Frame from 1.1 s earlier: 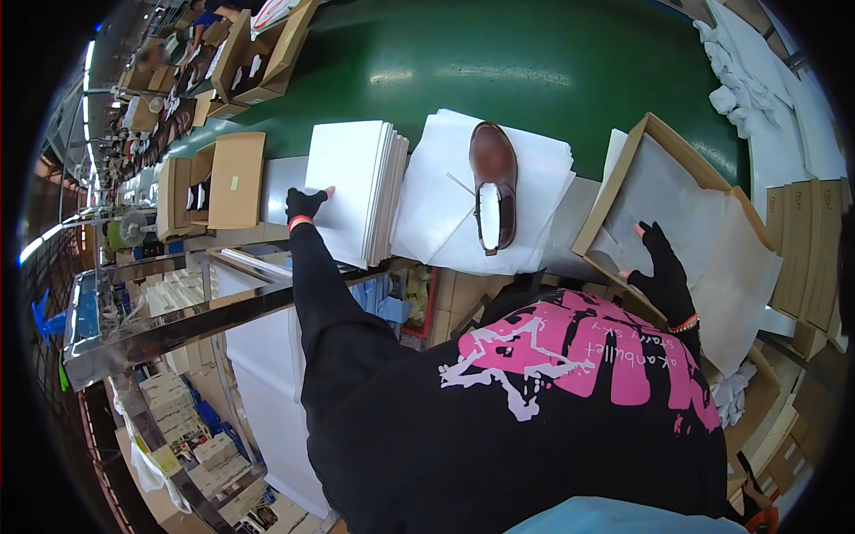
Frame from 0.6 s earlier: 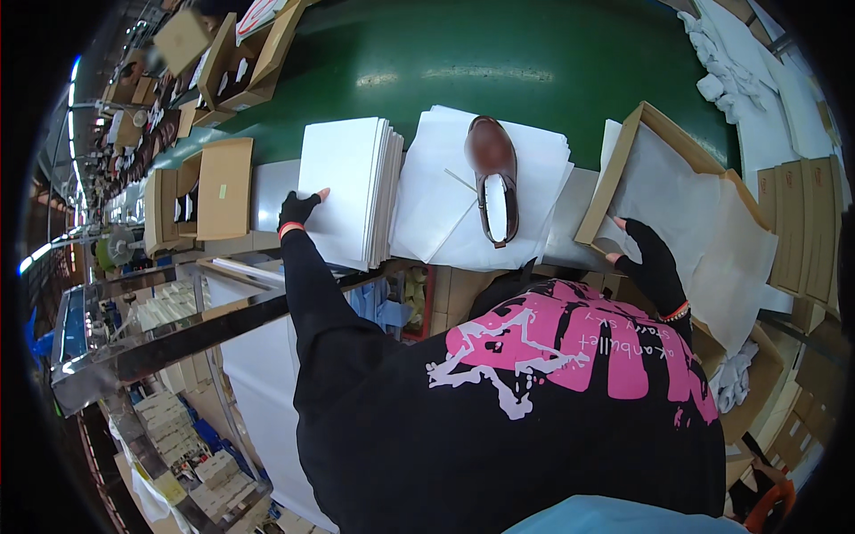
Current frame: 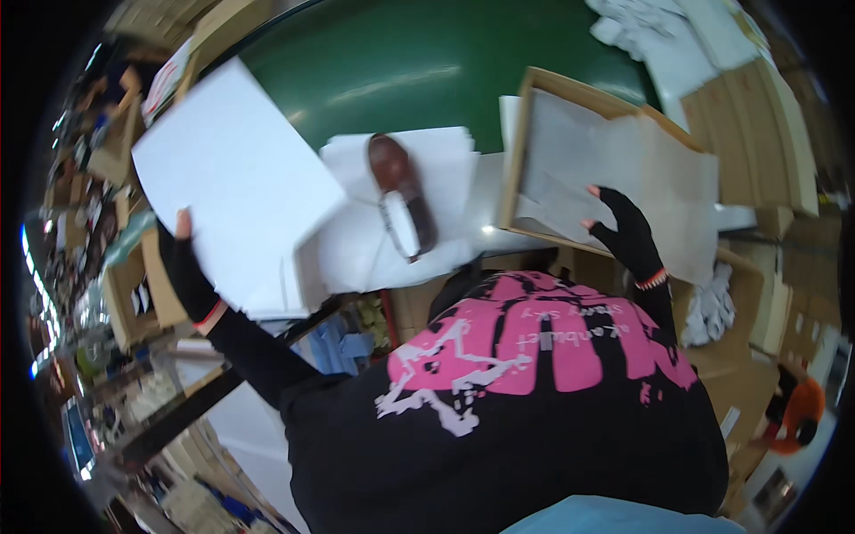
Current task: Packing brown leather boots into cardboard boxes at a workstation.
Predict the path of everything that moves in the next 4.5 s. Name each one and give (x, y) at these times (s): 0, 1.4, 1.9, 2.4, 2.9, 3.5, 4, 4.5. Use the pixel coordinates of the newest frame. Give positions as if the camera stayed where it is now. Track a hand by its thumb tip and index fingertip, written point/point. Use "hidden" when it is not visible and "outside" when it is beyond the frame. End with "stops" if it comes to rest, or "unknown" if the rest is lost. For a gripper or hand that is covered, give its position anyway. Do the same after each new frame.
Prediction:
brown leather boot: (401, 195) (393, 195) (392, 201) (576, 176) (581, 188) (581, 183) (590, 185) (548, 221)
stiff white paper sheet: (238, 187) (577, 128) (577, 128) (577, 128) (577, 128) (577, 128) (577, 128) hidden
translucent tissue paper: (657, 194) (642, 193) (638, 191) (656, 198) (649, 196) (661, 208) (678, 202) (620, 147)
left hand: (194, 210)/(184, 192) (457, 173)/(446, 134) (396, 204)/(367, 178) (578, 178)/(565, 142) (578, 195)/(575, 159) (569, 190)/(570, 153) (579, 182)/(571, 145) (506, 189)/(471, 145)
right hand: (589, 224)/(596, 189) (653, 222)/(668, 223) (645, 219)/(649, 220) (697, 222)/(689, 216) (676, 227)/(662, 230) (707, 241)/(706, 229) (619, 226)/(641, 186) (574, 186)/(585, 132)

